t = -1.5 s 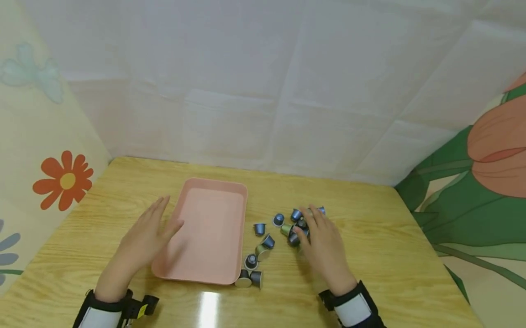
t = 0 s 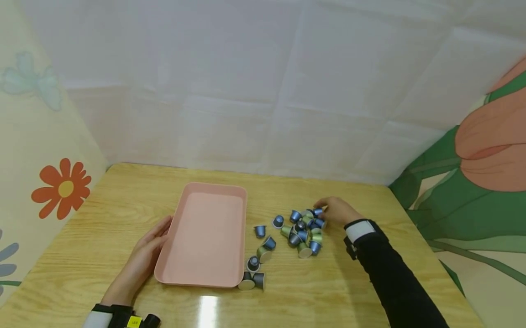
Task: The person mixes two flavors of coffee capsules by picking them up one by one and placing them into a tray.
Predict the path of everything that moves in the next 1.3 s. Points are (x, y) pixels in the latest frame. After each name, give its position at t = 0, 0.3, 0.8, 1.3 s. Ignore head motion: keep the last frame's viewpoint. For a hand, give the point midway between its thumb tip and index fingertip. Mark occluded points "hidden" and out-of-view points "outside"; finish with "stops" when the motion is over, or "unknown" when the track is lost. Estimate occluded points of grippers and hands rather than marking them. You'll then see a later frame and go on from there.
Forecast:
blue coffee capsule: (319, 213) (319, 207) (301, 194) (264, 189)
right hand: (328, 213) (327, 209) (308, 197) (271, 191)

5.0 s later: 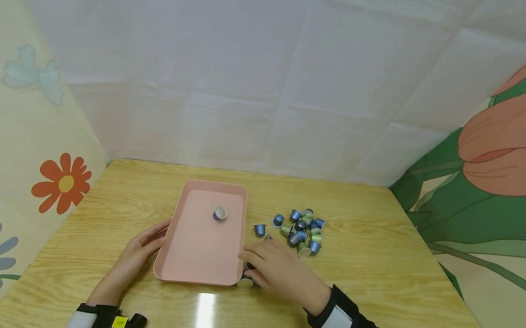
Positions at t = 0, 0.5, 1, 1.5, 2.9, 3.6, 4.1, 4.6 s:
dark coffee capsule: (257, 281) (257, 282) (257, 282) (257, 282) (231, 231) (234, 214) (235, 217) (236, 218)
right hand: (253, 266) (263, 287) (265, 285) (266, 286) (241, 236) (243, 214) (244, 214) (249, 219)

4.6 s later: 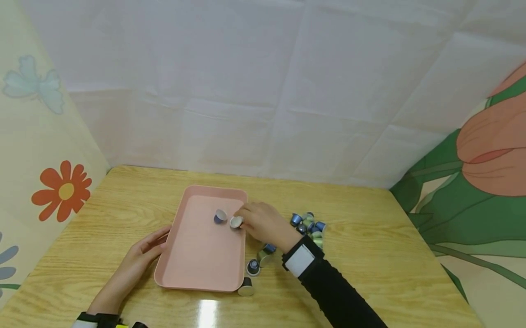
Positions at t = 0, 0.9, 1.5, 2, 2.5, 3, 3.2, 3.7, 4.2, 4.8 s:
right hand: (250, 223) (253, 257) (259, 280) (259, 294) (253, 299) (257, 296) (260, 295) (262, 295) (266, 294) (250, 281)

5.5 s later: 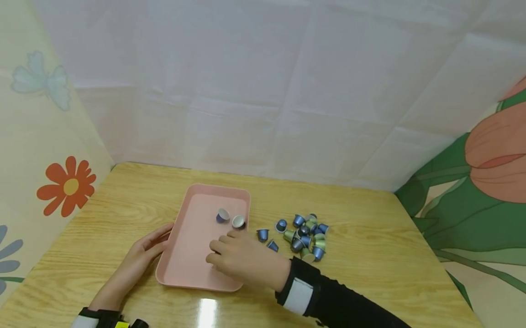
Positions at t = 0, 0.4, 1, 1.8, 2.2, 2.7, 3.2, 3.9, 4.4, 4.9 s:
right hand: (224, 264) (202, 271) (196, 276) (198, 275) (204, 273) (227, 276) (243, 278) (267, 270) (273, 264) (270, 261)

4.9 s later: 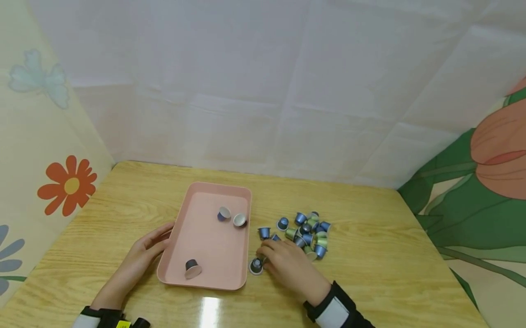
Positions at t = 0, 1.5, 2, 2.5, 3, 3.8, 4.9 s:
green coffee capsule: (265, 257) (265, 255) (266, 251) (251, 257) (229, 268) hidden hidden
right hand: (271, 260) (272, 257) (273, 252) (257, 258) (237, 266) (215, 281) (220, 279)

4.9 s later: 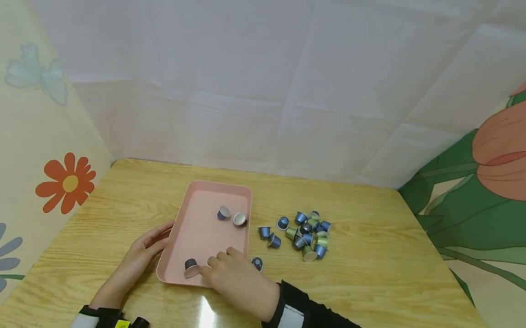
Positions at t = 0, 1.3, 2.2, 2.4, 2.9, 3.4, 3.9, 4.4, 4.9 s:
dark coffee capsule: (257, 263) (257, 263) (257, 263) (256, 265) (256, 265) (262, 262) (258, 244) (243, 237) (221, 246)
right hand: (220, 278) (252, 266) (267, 264) (265, 265) (266, 266) (271, 264) (267, 247) (251, 239) (229, 246)

